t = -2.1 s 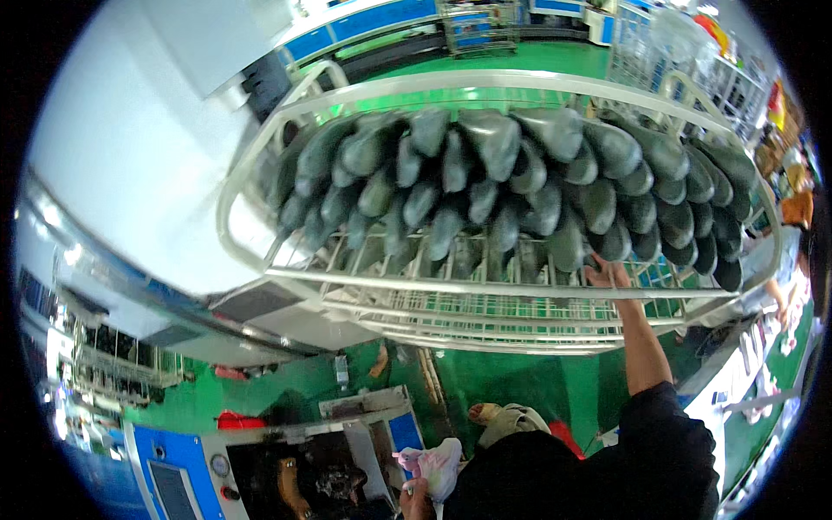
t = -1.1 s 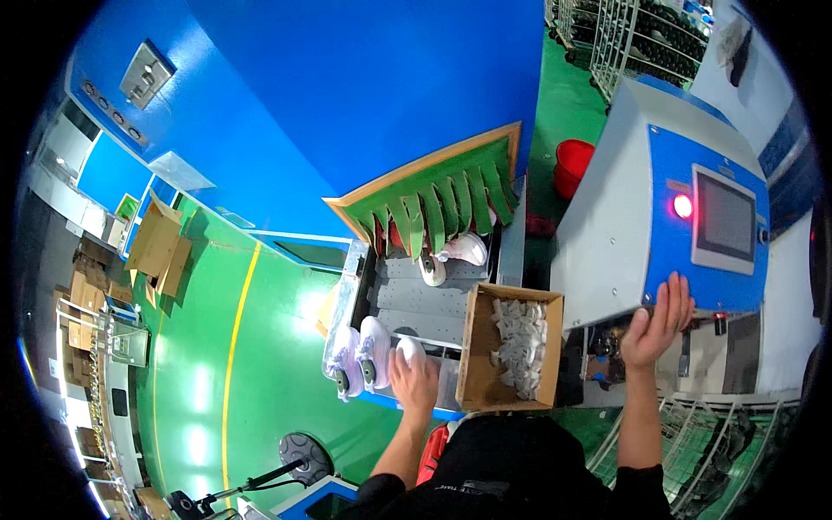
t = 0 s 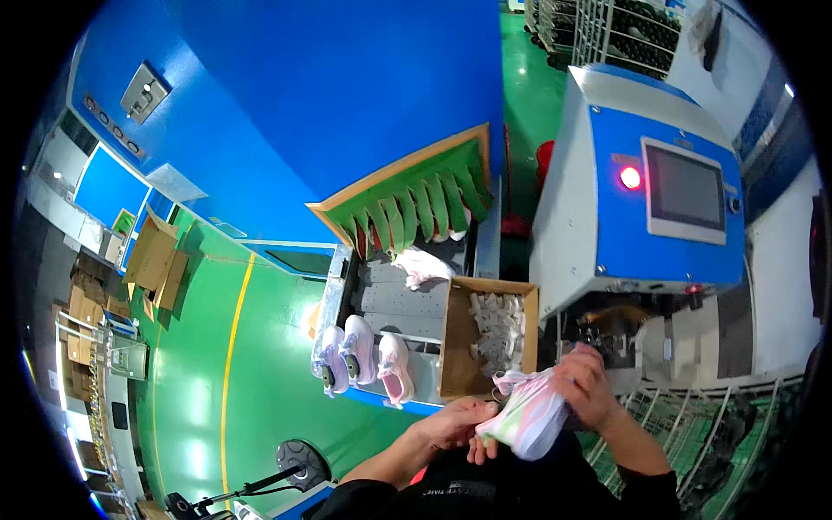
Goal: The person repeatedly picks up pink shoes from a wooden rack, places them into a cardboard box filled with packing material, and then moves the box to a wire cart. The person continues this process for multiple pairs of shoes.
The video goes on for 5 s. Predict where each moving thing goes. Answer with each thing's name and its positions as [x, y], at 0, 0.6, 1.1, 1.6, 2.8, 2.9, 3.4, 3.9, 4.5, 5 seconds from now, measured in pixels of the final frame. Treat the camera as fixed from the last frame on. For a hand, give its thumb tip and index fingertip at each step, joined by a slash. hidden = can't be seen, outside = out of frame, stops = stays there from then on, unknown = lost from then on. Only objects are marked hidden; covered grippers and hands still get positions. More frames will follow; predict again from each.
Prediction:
pink and white sneaker: [395, 368] [395, 368] [395, 368] [395, 368] hidden hidden hidden hidden [385, 371] [363, 446]
pink and white sneaker: [536, 407] [604, 410] [630, 363] [620, 333] [537, 417] [538, 420] [572, 454] [571, 453] [414, 385] [394, 438]
dark green shoe last: hidden hidden hidden hidden [604, 380] [607, 410] outside hidden hidden hidden
left hand: [487, 401]/[495, 429] [571, 410]/[563, 393] [597, 397]/[594, 399] [557, 387]/[557, 394] [526, 406]/[529, 398] [532, 410]/[533, 400] [572, 444]/[572, 433] [564, 448]/[564, 438] [415, 408]/[411, 402] [397, 464]/[390, 462]
right hand: [550, 399]/[550, 374] [615, 421]/[614, 387] [631, 372]/[649, 339] [611, 359]/[629, 321] [590, 398]/[612, 372] [596, 434]/[621, 409] outside outside [627, 433]/[640, 418] [582, 390]/[582, 368]

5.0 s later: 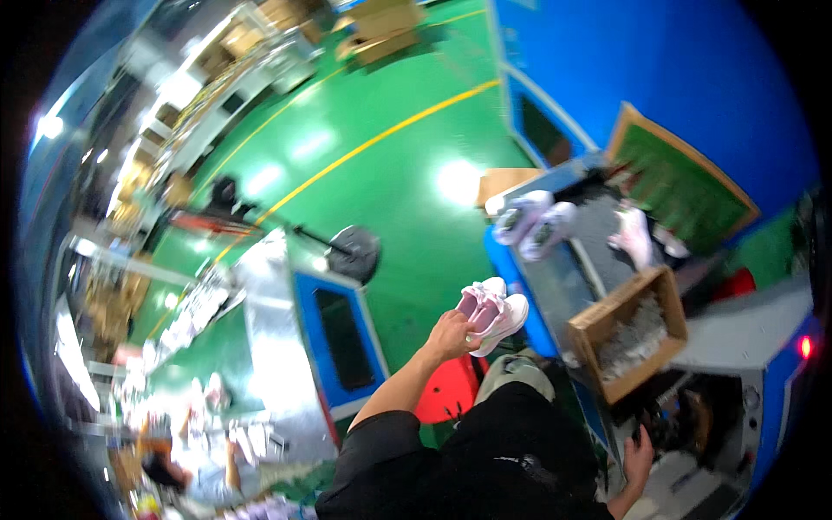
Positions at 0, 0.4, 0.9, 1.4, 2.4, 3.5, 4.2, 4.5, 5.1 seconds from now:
pink and white sneaker: [478, 302] [252, 367] hidden hidden hidden hidden hidden hidden hidden
pink and white sneaker: [502, 321] [273, 360] hidden hidden hidden hidden hidden hidden hidden
pink and white sneaker: [632, 235] [632, 235] [632, 235] [632, 235] [635, 403] [672, 440] [650, 461] [582, 476] [584, 416]
dark green shoe last: hidden hidden hidden hidden hidden hidden hidden [657, 449] [590, 512]
left hand: [473, 342]/[468, 334] [266, 383]/[270, 388] [581, 293]/[579, 286] [615, 246]/[611, 244] [658, 374]/[654, 376] [629, 435]/[620, 440] [637, 418]/[617, 427] [614, 450]/[592, 467] [608, 422]/[599, 420]
right hand: [631, 440]/[644, 426] [628, 413]/[635, 397] [745, 407]/[762, 397] [742, 411]/[763, 406] [655, 420]/[680, 390] [663, 438]/[693, 436] [629, 460]/[660, 465] [613, 475]/[630, 474] [569, 509]/outside

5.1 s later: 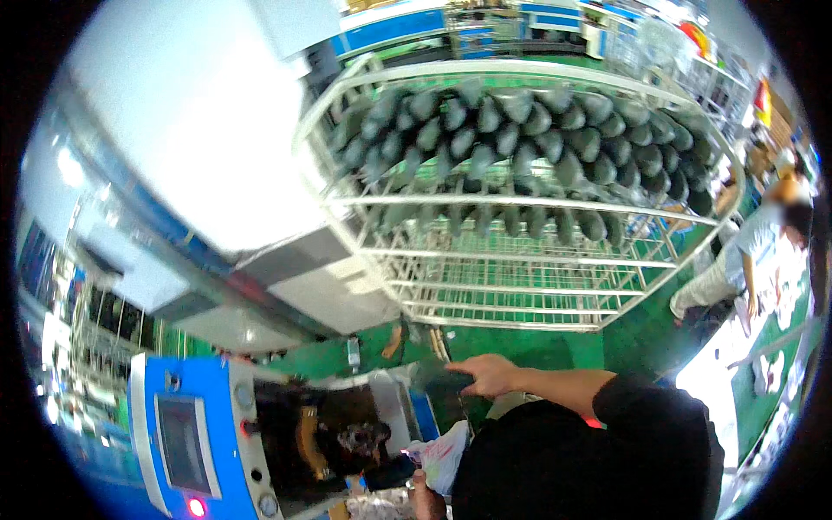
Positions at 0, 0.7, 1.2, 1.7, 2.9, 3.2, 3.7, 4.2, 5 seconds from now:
pink and white sneaker: [442, 458] [468, 404] [433, 469] outside outside stops
pink and white sneaker: outside outside outside outside outside outside [400, 443] [358, 427] [358, 437]
dark green shoe last: [441, 381] [635, 231] hidden hidden hidden hidden hidden hidden hidden
left hand: [422, 472]/[430, 467] [455, 394]/[449, 395] [423, 507]/[421, 492] outside outside outside/[403, 519] [386, 464]/[392, 459] [386, 437]/[393, 432] [395, 477]/[406, 470]
right hand: [466, 394]/[452, 364] [635, 240]/[640, 221] [556, 256]/[569, 233] [343, 459]/[327, 456] outside/[275, 518] outside/[311, 508] [394, 435]/[369, 420] [357, 438]/[319, 420] [371, 434]/[340, 422]

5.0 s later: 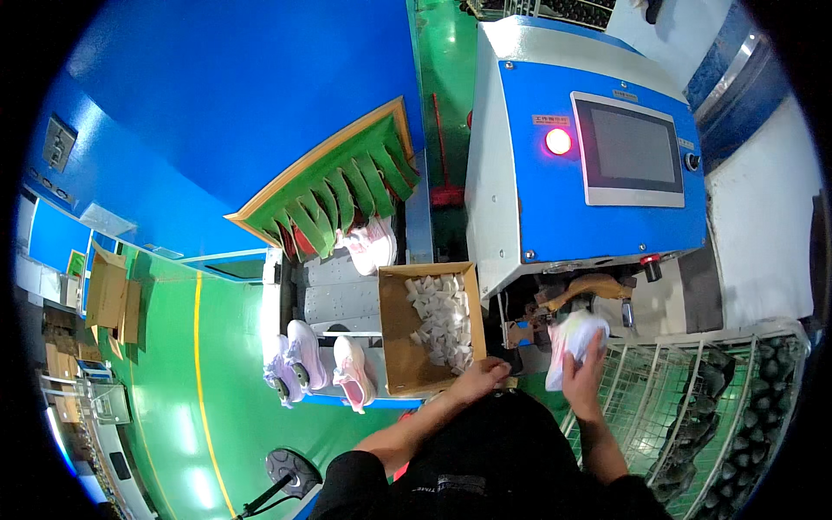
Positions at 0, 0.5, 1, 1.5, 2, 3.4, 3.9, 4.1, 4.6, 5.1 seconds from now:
pink and white sneaker: [352, 372] [352, 372] [352, 372] [352, 372] [352, 372] outside hidden hidden hidden hidden
pink and white sneaker: [576, 344] [526, 417] [527, 417] [561, 447] [546, 434] outside hidden hidden hidden hidden
pink and white sneaker: [360, 251] [360, 251] [360, 251] [360, 251] [360, 251] [360, 251] [360, 251] [360, 251] [360, 251] [343, 295]
dark green shoe last: hidden [559, 343] [617, 457] outside hidden hidden hidden hidden hidden hidden
left hand: [509, 364]/[507, 368] [513, 403]/[516, 406] [521, 399]/[518, 395] [572, 431]/[566, 425] [521, 424]/[520, 421] outside [375, 379]/[368, 369] [367, 292]/[357, 281] [361, 259]/[350, 249] [338, 334]/[333, 328]
right hand: [572, 354]/[595, 329] [555, 362]/[575, 336] [595, 471]/[616, 464] outside outside [499, 391]/[495, 367] [505, 327]/[498, 316] [574, 251]/[579, 218] [576, 278]/[598, 235] [515, 318]/[531, 287]

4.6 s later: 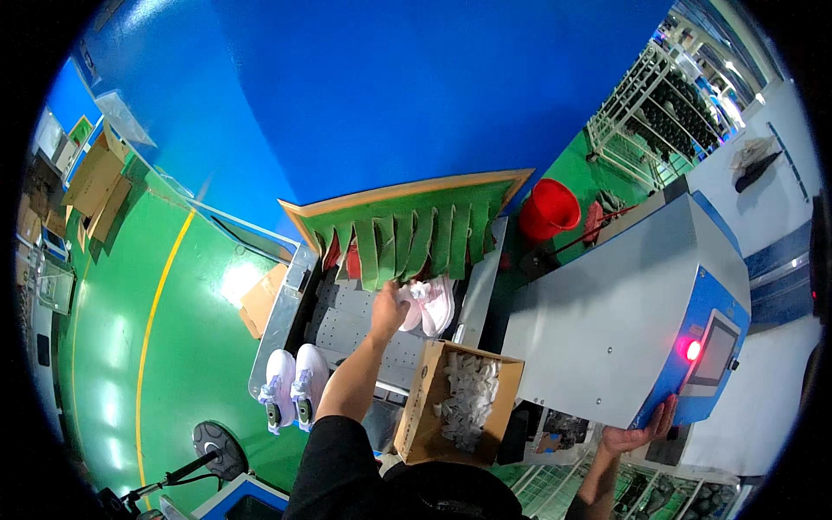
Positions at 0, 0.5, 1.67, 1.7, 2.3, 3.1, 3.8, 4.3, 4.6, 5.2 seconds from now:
pink and white sneaker: [410, 307] [408, 364] [589, 473] [590, 470] [590, 420] [536, 502] [529, 482] [534, 480] [530, 479] [501, 485]
dark green shoe last: hidden [388, 350] hidden hidden hidden [561, 440] [635, 484] [660, 480] [666, 484] hidden
left hand: [405, 302]/[396, 286] [383, 398]/[378, 390] [553, 487]/[553, 480] [556, 488]/[556, 480] [518, 466]/[510, 461] [534, 474]/[531, 485] [524, 466]/[522, 460] [532, 469]/[525, 464] [525, 470]/[520, 465] [474, 480]/[470, 465]
right hand: [639, 430]/[665, 402] [583, 447]/[612, 432] [601, 477]/[608, 451] [603, 470]/[614, 446] [574, 431]/[600, 408] [535, 513]/[566, 489] [630, 498]/[629, 488] [657, 487]/[662, 480] [661, 484]/[653, 491] [643, 487]/[644, 494]

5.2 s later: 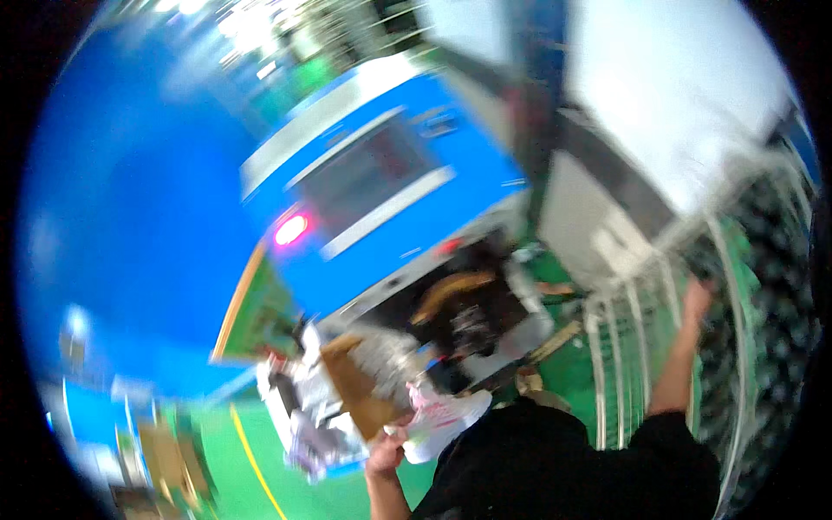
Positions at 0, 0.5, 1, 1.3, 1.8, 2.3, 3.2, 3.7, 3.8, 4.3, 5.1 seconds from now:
pink and white sneaker: [442, 420] [342, 433] [337, 437] [337, 437] [337, 437] [337, 437] [337, 437] [337, 437] [337, 437] hidden hidden
pink and white sneaker: [291, 359] [291, 359] [288, 358] [296, 369] [351, 432] [489, 372] [468, 315] [465, 321] [472, 344] [488, 415] [497, 393]
dark green shoe last: hidden hidden hidden hidden hidden [477, 359] hidden hidden hidden [480, 346] [701, 294]
left hand: [400, 429]/[402, 418] [369, 445]/[367, 449] [303, 354]/[300, 363] [299, 368]/[304, 370] [348, 433]/[369, 446] [406, 396]/[402, 385] [486, 368]/[494, 370] [454, 379]/[465, 384] [464, 374]/[479, 381] [475, 402]/[484, 403] [495, 369]/[494, 363]
right hand: [693, 278]/[706, 281] [414, 308]/[400, 283] [357, 308]/[353, 276] [359, 315]/[355, 284] [389, 418]/[357, 415] [502, 379]/[506, 341] [478, 327]/[477, 289] [481, 333]/[477, 297] [489, 357]/[490, 325] [482, 356]/[487, 336] [706, 307]/[702, 295]

